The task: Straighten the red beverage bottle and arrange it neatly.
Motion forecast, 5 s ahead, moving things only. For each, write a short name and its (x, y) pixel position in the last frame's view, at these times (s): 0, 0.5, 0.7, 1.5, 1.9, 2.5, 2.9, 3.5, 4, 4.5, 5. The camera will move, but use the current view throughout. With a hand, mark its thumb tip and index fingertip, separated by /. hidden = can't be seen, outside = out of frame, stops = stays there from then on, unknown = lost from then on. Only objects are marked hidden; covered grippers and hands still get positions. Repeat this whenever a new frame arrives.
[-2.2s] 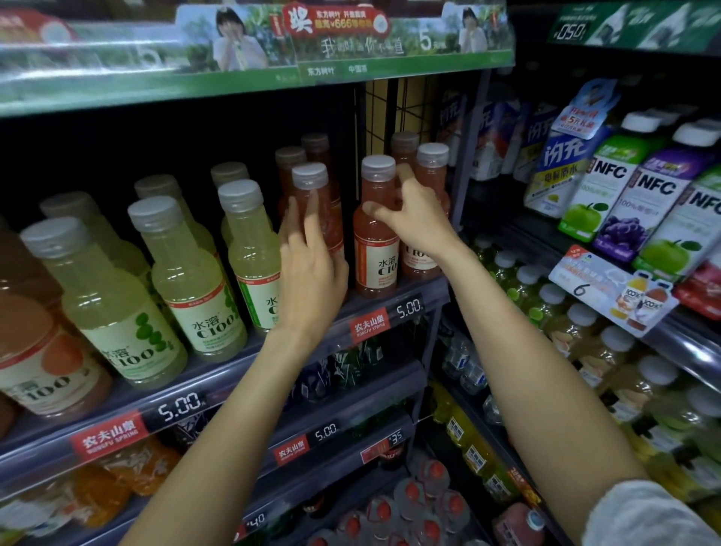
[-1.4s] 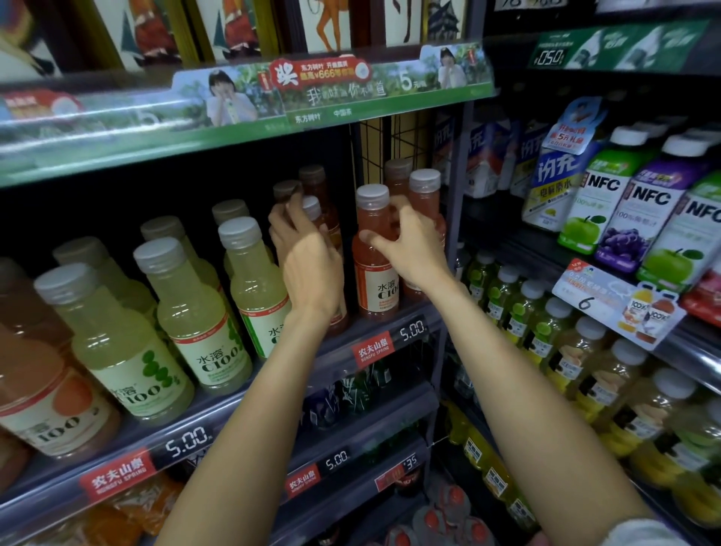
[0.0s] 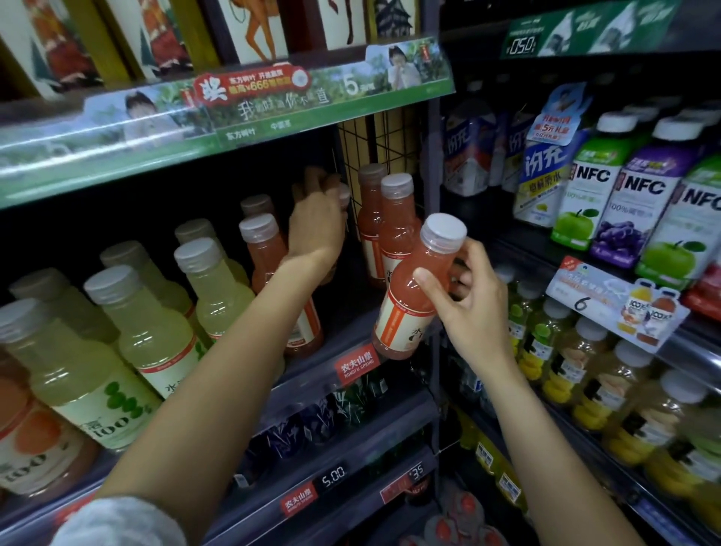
red C100 bottle: (276, 276) (276, 276) (276, 276) (276, 276) (276, 276) (276, 276) (270, 300) (284, 291) (275, 298) (295, 318) (304, 318)
red C100 bottle: (415, 290) (416, 286) (416, 283) (347, 260) stops
red C100 bottle: (258, 207) (258, 207) (258, 207) (258, 207) (258, 207) (258, 207) (258, 207) (258, 207) (258, 207) (278, 269) (282, 271)
red C100 bottle: (337, 231) (345, 251) (336, 252) (311, 236) stops
left hand: (335, 205)/(331, 182) (340, 196)/(324, 201) (329, 197)/(321, 201) (357, 278)/(317, 235) (349, 269)/(311, 231) (214, 257)/(206, 230) (214, 267)/(200, 241) (311, 294)/(264, 238) (277, 285)/(243, 231) (258, 230)/(262, 190) (260, 216)/(263, 183)
right hand: (417, 268)/(435, 239) (417, 265)/(438, 233) (418, 260)/(439, 227) (331, 242)/(343, 212) (328, 244)/(343, 217) (289, 233)/(275, 202) (250, 255)/(254, 217) (265, 230)/(282, 222) (259, 246)/(273, 218) (317, 276)/(336, 237) (324, 283)/(340, 239)

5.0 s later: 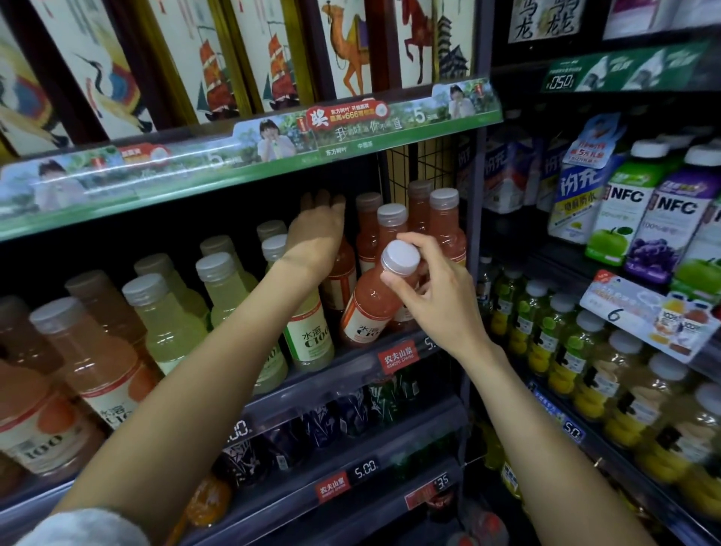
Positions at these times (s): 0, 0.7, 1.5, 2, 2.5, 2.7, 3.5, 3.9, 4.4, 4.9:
red C100 bottle: (374, 297) (376, 294) (421, 318) (425, 328) (428, 329) (419, 320) (347, 285) (349, 285) (345, 283) (330, 289)
red C100 bottle: (339, 268) (338, 264) (335, 274) (328, 267) (334, 256) (332, 258) (327, 242) stops
left hand: (326, 220)/(328, 192) (336, 222)/(342, 207) (332, 220)/(336, 208) (340, 281)/(357, 253) (344, 279)/(365, 247) (347, 275)/(366, 245) (346, 276)/(314, 248) (344, 281)/(313, 255) (322, 258)/(317, 255) (300, 273)/(307, 255)
right hand: (384, 274)/(398, 239) (384, 267)/(397, 234) (443, 282)/(455, 246) (441, 292)/(454, 255) (439, 297)/(451, 259) (430, 282)/(440, 247) (330, 241)/(337, 209) (328, 241)/(335, 215) (331, 243)/(344, 216) (348, 248)/(355, 221)

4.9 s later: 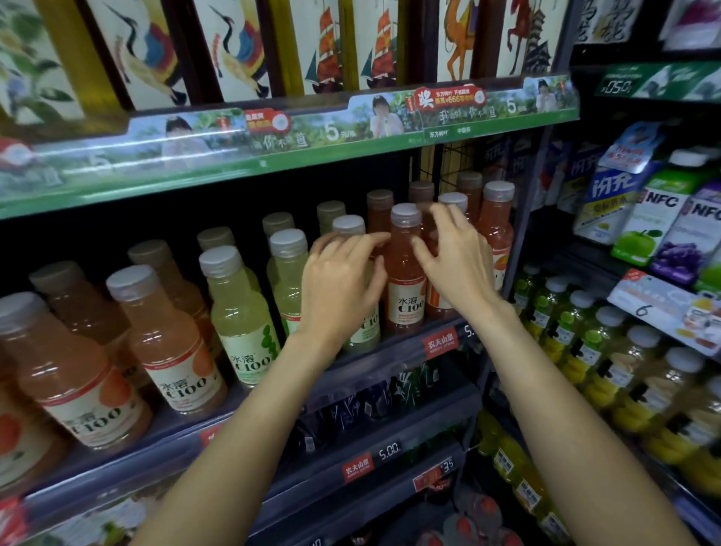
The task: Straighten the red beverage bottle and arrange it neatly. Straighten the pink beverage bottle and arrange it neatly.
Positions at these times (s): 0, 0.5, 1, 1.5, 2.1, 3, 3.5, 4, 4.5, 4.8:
red C100 bottle: (406, 270) (403, 259) (412, 258) (411, 256) (410, 259) (420, 256) stops
red C100 bottle: (445, 257) (447, 252) (445, 249) (450, 249) (445, 250) (455, 247) (460, 253) stops
green C100 bottle: (243, 321) (243, 321) (243, 321) (243, 321) (243, 321) (243, 321) (243, 321) (243, 312) (251, 313) (254, 311)
left hand: (377, 254)/(382, 236) (450, 289)/(394, 253) (441, 270)/(376, 254) (444, 268)/(378, 237) (448, 269)/(386, 238) (461, 268)/(398, 237) (415, 316)/(403, 283) (301, 328)/(206, 294) (303, 322)/(225, 284) (307, 320)/(232, 283)
right hand: (415, 232)/(423, 206) (461, 279)/(477, 249) (446, 263)/(472, 227) (408, 237)/(431, 210) (437, 231)/(455, 204) (448, 231)/(460, 196) (443, 268)/(435, 258) (344, 295)/(370, 241) (335, 283)/(362, 227) (338, 282)/(361, 226)

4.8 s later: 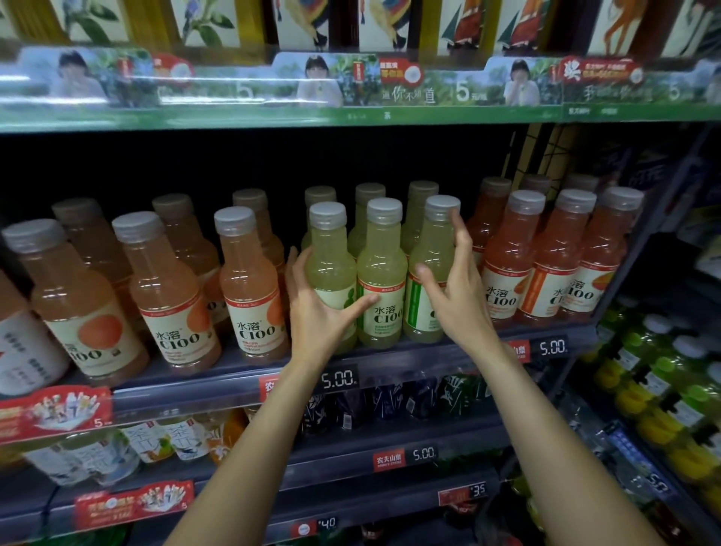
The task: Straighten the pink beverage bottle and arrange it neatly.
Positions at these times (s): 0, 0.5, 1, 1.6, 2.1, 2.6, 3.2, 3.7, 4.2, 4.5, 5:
green C100 bottle: (331, 274) (341, 272) (342, 273) (339, 272) (354, 277) stops
green C100 bottle: (319, 198) (322, 214) (321, 213) (317, 230) stops
pink C100 bottle: (83, 306) (83, 306) (83, 306) (83, 306) (83, 306) (86, 301) (114, 295) (128, 296) (120, 297) (130, 296) (129, 297)
pink C100 bottle: (169, 296) (169, 296) (169, 296) (169, 296) (169, 296) (169, 296) (173, 292) (186, 291) stops
pink C100 bottle: (92, 236) (92, 236) (92, 236) (92, 236) (92, 236) (84, 231) (97, 210) (103, 208) (97, 209) (109, 209) (115, 209)
pink C100 bottle: (264, 225) (264, 225) (264, 225) (264, 225) (264, 225) (238, 235) (237, 238) (232, 237) (227, 232) (213, 231) (214, 230)
left hand: (380, 293)/(316, 242) (393, 294)/(327, 240) (372, 285)/(313, 239) (371, 293)/(306, 243) (81, 303)/(15, 273) (100, 296)/(59, 251) (127, 293)/(88, 248) (142, 292)/(108, 247) (143, 306)/(94, 246) (146, 305)/(106, 247) (144, 310)/(110, 258)
right hand: (418, 263)/(456, 208) (424, 262)/(462, 207) (429, 282)/(466, 221) (427, 291)/(465, 236) (251, 311)/(274, 262) (218, 296)/(267, 244) (231, 298)/(262, 243) (234, 298)/(265, 241) (223, 274)/(247, 244) (217, 278)/(240, 244) (215, 283)/(249, 245)

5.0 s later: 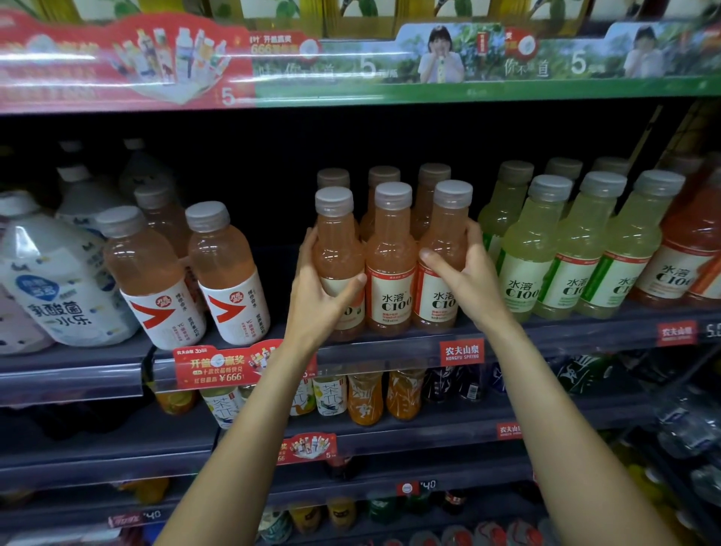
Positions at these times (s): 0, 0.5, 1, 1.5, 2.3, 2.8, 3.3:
pink C100 bottle: (333, 180) (323, 208) stops
pink vitamin water bottle with white label: (152, 278) (152, 278) (152, 278) (173, 275) (178, 275) (187, 274) (184, 273)
left hand: (369, 274)/(320, 226) (366, 274)/(303, 226) (159, 308)/(87, 274) (172, 303)/(117, 253) (134, 263)/(134, 231) (147, 260)/(145, 231) (137, 260)/(142, 231)
right hand: (421, 252)/(446, 217) (435, 263)/(473, 220) (310, 314)/(312, 270) (212, 304)/(246, 240) (208, 304)/(235, 237) (219, 301)/(247, 238) (218, 303)/(243, 236)

